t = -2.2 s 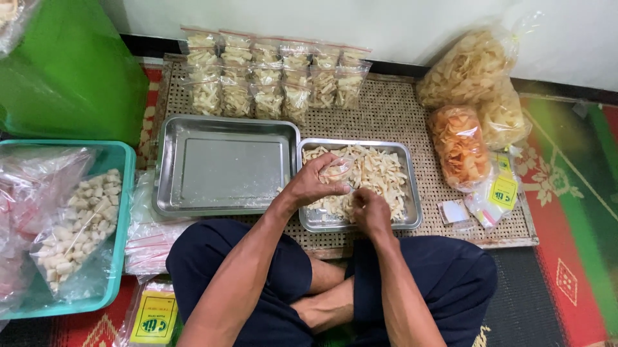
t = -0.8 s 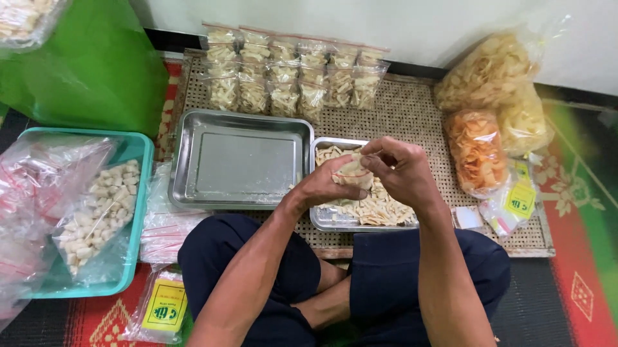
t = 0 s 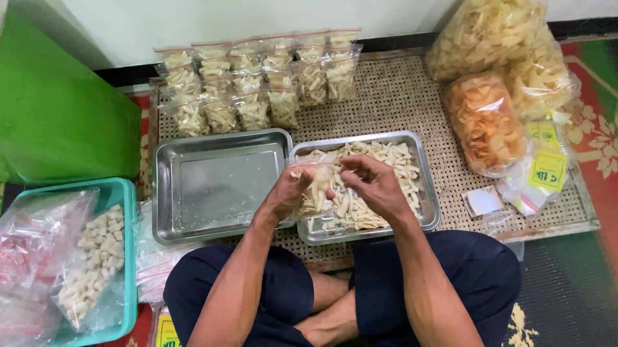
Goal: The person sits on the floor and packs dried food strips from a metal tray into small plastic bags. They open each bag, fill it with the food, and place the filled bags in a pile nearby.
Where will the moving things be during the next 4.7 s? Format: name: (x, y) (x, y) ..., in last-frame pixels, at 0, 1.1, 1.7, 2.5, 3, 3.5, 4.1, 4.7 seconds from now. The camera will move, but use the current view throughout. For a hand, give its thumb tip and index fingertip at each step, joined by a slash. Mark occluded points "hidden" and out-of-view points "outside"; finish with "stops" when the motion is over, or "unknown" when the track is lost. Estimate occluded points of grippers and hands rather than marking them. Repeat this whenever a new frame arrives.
small zip bag of food strips: (317, 187) (325, 178) (328, 180) (328, 188) (333, 185) (331, 153) (345, 73) (341, 75)
left hand: (314, 167)/(334, 184) (331, 184)/(327, 162) (316, 164)/(315, 167) (329, 178)/(326, 179) (332, 180)/(322, 181) (289, 156)/(280, 149) (308, 177)/(302, 167) (312, 185)/(342, 178)
right hand: (341, 172)/(340, 161) (344, 167)/(342, 166) (341, 166)/(342, 166) (329, 176)/(332, 173) (332, 178)/(334, 180) (335, 134)/(336, 141) (326, 97)/(335, 75) (305, 244)/(296, 204)

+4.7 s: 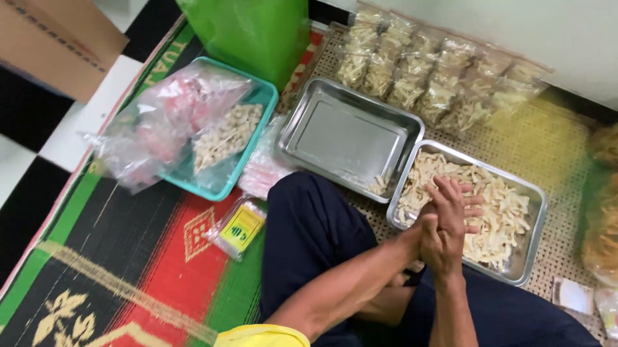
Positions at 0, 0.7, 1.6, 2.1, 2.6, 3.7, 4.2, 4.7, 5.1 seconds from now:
small clear zip bag with red seal: hidden hidden hidden hidden hidden (384, 223) (469, 179) (508, 176) (500, 179)
clear pack of empty zip bags: (266, 162) (266, 162) (266, 162) (268, 166) (265, 140) (359, 154) (287, 135) (280, 159) (280, 159)
left hand: (440, 179)/(462, 190) (389, 265)/(390, 260) (370, 275)/(381, 273) (373, 282)/(382, 271) (373, 292)/(367, 291) (334, 148)/(333, 149) (272, 137)/(263, 139) (309, 135)/(296, 117) (498, 164)/(488, 174)
right hand: (425, 218)/(428, 184) (340, 159)/(344, 154) (275, 140)/(279, 150) (281, 152)/(277, 156) (286, 114)/(289, 116) (425, 172)/(428, 181) (520, 172)/(516, 180) (567, 159)/(562, 156) (535, 165)/(540, 155)

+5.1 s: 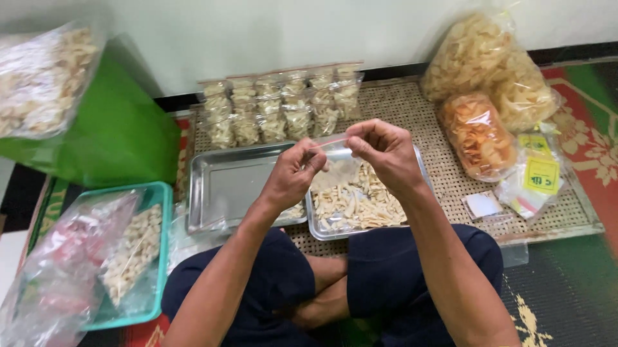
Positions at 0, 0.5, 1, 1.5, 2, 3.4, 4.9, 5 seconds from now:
small clear zip bag with red seal: (335, 162) (336, 172) (326, 183) (342, 183) (333, 198) (317, 194) (308, 189) (309, 190)
left hand: (326, 153)/(326, 163) (330, 162)/(316, 157) (323, 176)/(324, 179) (360, 217)/(333, 158) (354, 212)/(336, 177) (335, 206)/(313, 173) (330, 199)/(301, 167) (331, 200)/(304, 168)
right hand: (347, 140)/(348, 131) (346, 162)/(349, 162) (327, 179)/(331, 183) (350, 179)/(352, 182) (334, 193)/(342, 198) (350, 186)/(340, 182) (354, 194)/(350, 193) (353, 191)/(349, 186)

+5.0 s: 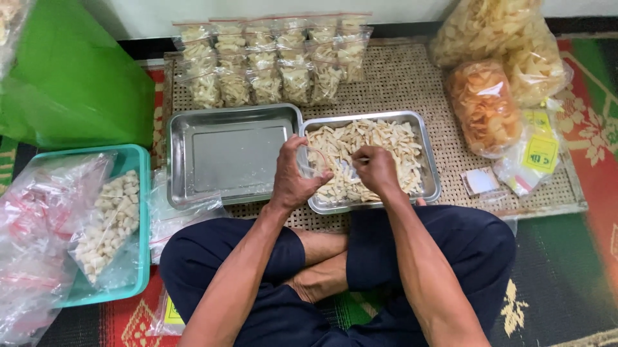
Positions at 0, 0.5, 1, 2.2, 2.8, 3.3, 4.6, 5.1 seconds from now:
left hand: (334, 175)/(305, 138) (338, 181)/(312, 143) (333, 175)/(305, 138) (335, 180)/(314, 143) (333, 177)/(315, 142) (340, 175)/(319, 142) (339, 176)/(314, 138) (335, 174)/(313, 138)
right hand: (353, 164)/(349, 158) (322, 162)/(315, 145) (333, 189)/(333, 174) (338, 162)/(316, 139) (331, 174)/(310, 144) (322, 166)/(300, 143) (349, 164)/(352, 155) (327, 159)/(322, 149)

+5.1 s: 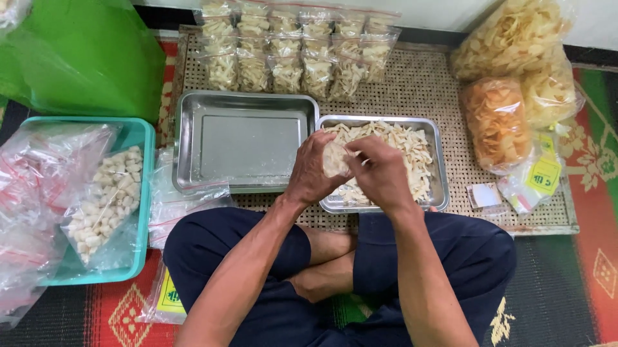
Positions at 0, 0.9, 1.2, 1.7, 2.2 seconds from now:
small clear zip bag with red seal: (335, 160) (330, 159) (326, 163) (331, 176) (345, 179)
left hand: (353, 173)/(335, 135) (350, 174)/(328, 135) (346, 180)/(324, 141) (346, 191)/(330, 152) (359, 195)/(348, 159)
right hand: (350, 158)/(346, 146) (350, 188)/(350, 184) (359, 183)/(357, 181) (370, 177)/(368, 174) (355, 179)/(352, 172)

